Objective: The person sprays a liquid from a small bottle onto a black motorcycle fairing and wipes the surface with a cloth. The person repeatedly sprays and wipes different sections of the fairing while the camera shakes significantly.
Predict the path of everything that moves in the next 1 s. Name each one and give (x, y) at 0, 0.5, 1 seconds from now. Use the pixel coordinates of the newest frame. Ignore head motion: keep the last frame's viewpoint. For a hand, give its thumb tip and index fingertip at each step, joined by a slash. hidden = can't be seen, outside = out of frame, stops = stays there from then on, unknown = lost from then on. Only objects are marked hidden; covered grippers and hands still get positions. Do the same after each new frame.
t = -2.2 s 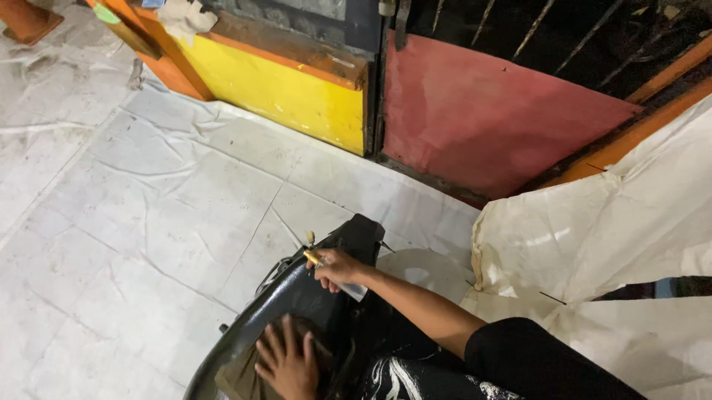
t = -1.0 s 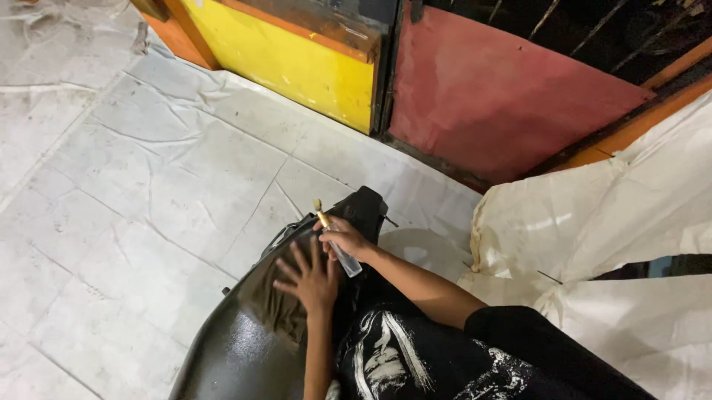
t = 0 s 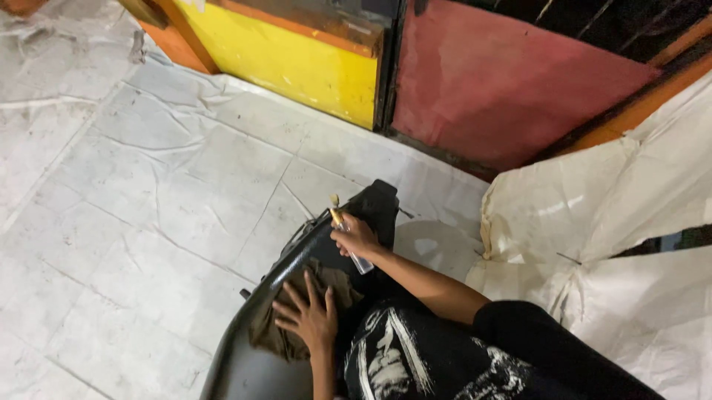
olive-brown cloth: (300, 311) (298, 321) (285, 321)
left hand: (332, 292)/(306, 276) (318, 305)/(290, 293) (303, 324)/(282, 309)

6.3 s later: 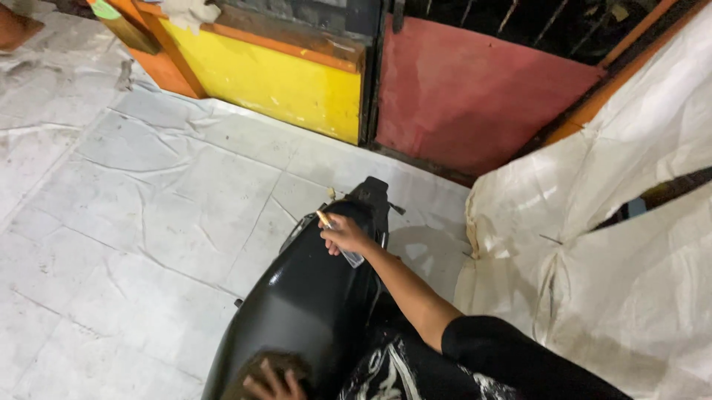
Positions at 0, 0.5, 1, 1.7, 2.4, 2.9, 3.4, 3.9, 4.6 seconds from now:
small clear spray bottle with gold nozzle: (340, 240) (336, 235) (334, 236) (345, 240) (424, 241) (413, 268) (424, 256) (417, 263) (424, 260)
olive-brown cloth: hidden hidden (254, 383) (268, 357) (279, 334) (286, 307) (283, 295) (285, 283) (297, 264)
right hand: (322, 231)/(319, 224) (320, 230)/(318, 223) (319, 229)/(316, 221) (326, 235)/(322, 226) (423, 222)/(424, 224) (396, 254)/(396, 250) (410, 242)/(410, 240) (402, 257)/(399, 251) (408, 256)/(409, 248)

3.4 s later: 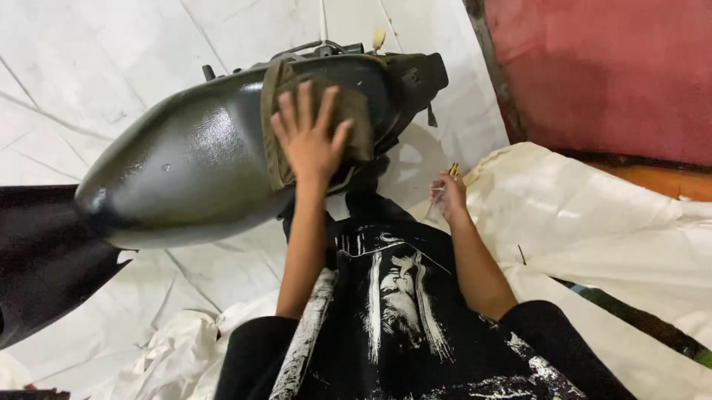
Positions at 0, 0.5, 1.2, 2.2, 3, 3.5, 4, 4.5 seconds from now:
small clear spray bottle with gold nozzle: (443, 193) (434, 194) (438, 196) (445, 150) (405, 147) (395, 148) (394, 147) (401, 121)
olive-brown cloth: (314, 124) (324, 113) (348, 105) (315, 134) (276, 172) (269, 155) (246, 160) (220, 173)
left hand: (352, 120)/(333, 88) (355, 108)/(335, 77) (404, 101)/(387, 62) (359, 128)/(326, 98) (329, 161)/(312, 132) (324, 147)/(300, 115) (316, 163)/(307, 133) (298, 162)/(293, 133)
right hand: (443, 173)/(443, 170) (427, 179)/(427, 172) (429, 182)/(434, 176) (460, 124)/(470, 95) (393, 135)/(399, 106) (383, 145)/(383, 118) (382, 141)/(382, 119) (385, 101)/(396, 68)

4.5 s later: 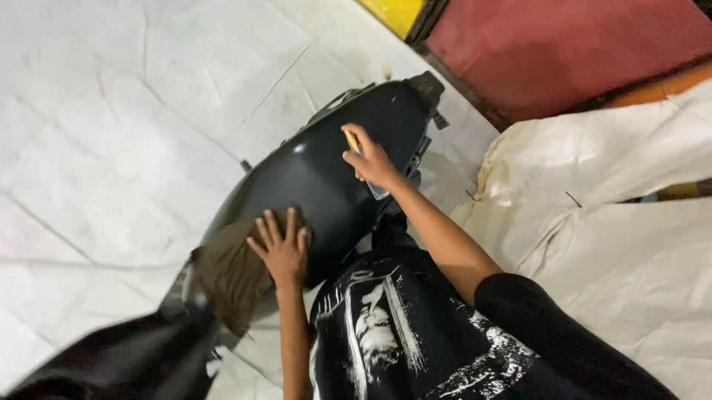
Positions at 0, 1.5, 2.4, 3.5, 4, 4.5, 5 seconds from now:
olive-brown cloth: (245, 267) (255, 256) (250, 257) (251, 275) (255, 261) (267, 261) (294, 236)
left hand: (303, 232)/(290, 212) (304, 227)/(284, 207) (298, 235)/(276, 215) (273, 250)/(257, 234) (275, 243)/(255, 227) (326, 228)/(302, 206) (352, 214)/(336, 190)
right hand: (346, 157)/(343, 130) (353, 143)/(355, 119) (345, 154)/(341, 127) (350, 142)/(347, 131) (347, 144)/(345, 133) (345, 146)/(342, 135) (343, 147)/(339, 136)

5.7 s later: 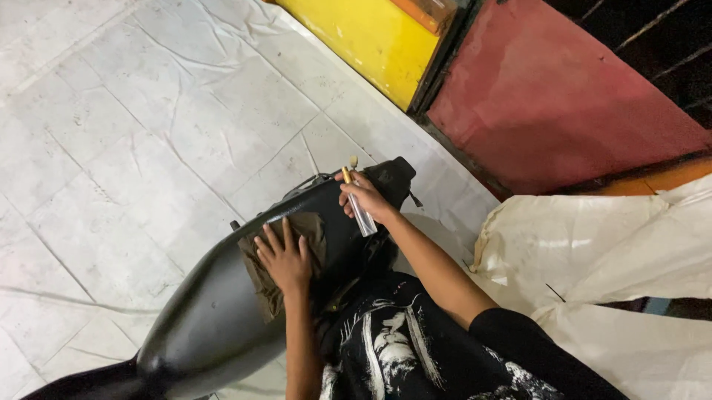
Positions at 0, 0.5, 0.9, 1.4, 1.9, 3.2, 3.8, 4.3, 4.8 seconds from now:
small clear spray bottle with gold nozzle: (358, 202) (396, 210) (430, 238) (426, 254) (431, 261) (369, 231) (358, 224) (356, 226) (358, 237)
olive-brown cloth: (281, 261) (297, 241) (316, 224) (315, 215) (330, 199) (270, 257) (269, 273) (259, 284) (251, 289)
left hand: (309, 238)/(292, 218) (347, 223)/(345, 200) (348, 207)/(348, 186) (367, 199)/(358, 176) (385, 205)/(385, 186) (301, 239)/(275, 222) (297, 257)/(272, 241) (283, 273)/(269, 254) (279, 270)/(266, 252)
right hand: (342, 184)/(338, 176) (391, 187)/(378, 185) (425, 215)/(415, 209) (414, 232)/(412, 237) (422, 235)/(422, 246) (353, 218)/(358, 192) (349, 227)/(351, 204) (350, 231)/(349, 210) (352, 238)/(344, 221)

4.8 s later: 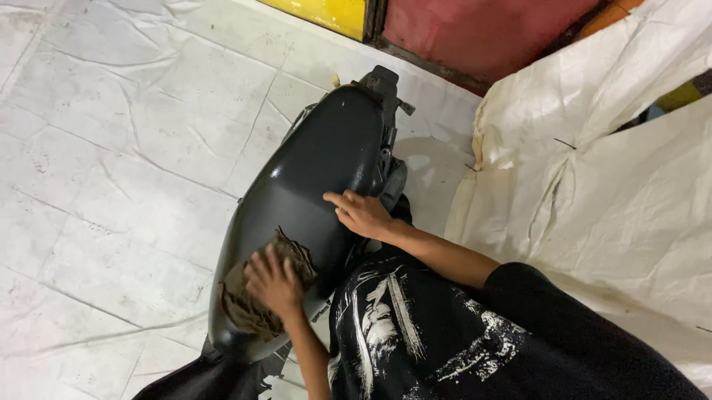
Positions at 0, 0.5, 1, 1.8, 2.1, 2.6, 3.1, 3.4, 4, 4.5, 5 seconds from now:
small clear spray bottle with gold nozzle: (345, 208) (343, 210) (351, 200) (364, 185) (369, 165) (343, 141) (339, 144) (340, 144) (331, 151) (330, 144) (326, 150)
olive-brown cloth: (264, 288) (258, 297) (256, 288) (259, 290) (260, 268) (269, 261) (276, 251) (272, 249) (260, 247) (270, 253) (279, 241)
left hand: (284, 261)/(265, 249) (290, 257)/(271, 244) (289, 257)/(271, 243) (274, 260)/(256, 251) (289, 239)/(273, 226) (299, 234)/(282, 218) (310, 223)/(287, 206) (301, 220)/(274, 211) (303, 211)/(273, 203) (306, 218)/(283, 205) (318, 202)/(291, 194)
right hand: (339, 210)/(325, 196) (336, 214)/(317, 203) (303, 199)/(287, 187) (357, 184)/(345, 174) (361, 169)/(353, 151) (324, 132)/(319, 107) (321, 133)/(315, 109) (322, 132)/(315, 107) (312, 145)/(303, 118) (306, 147)/(288, 125) (303, 151)/(285, 132)

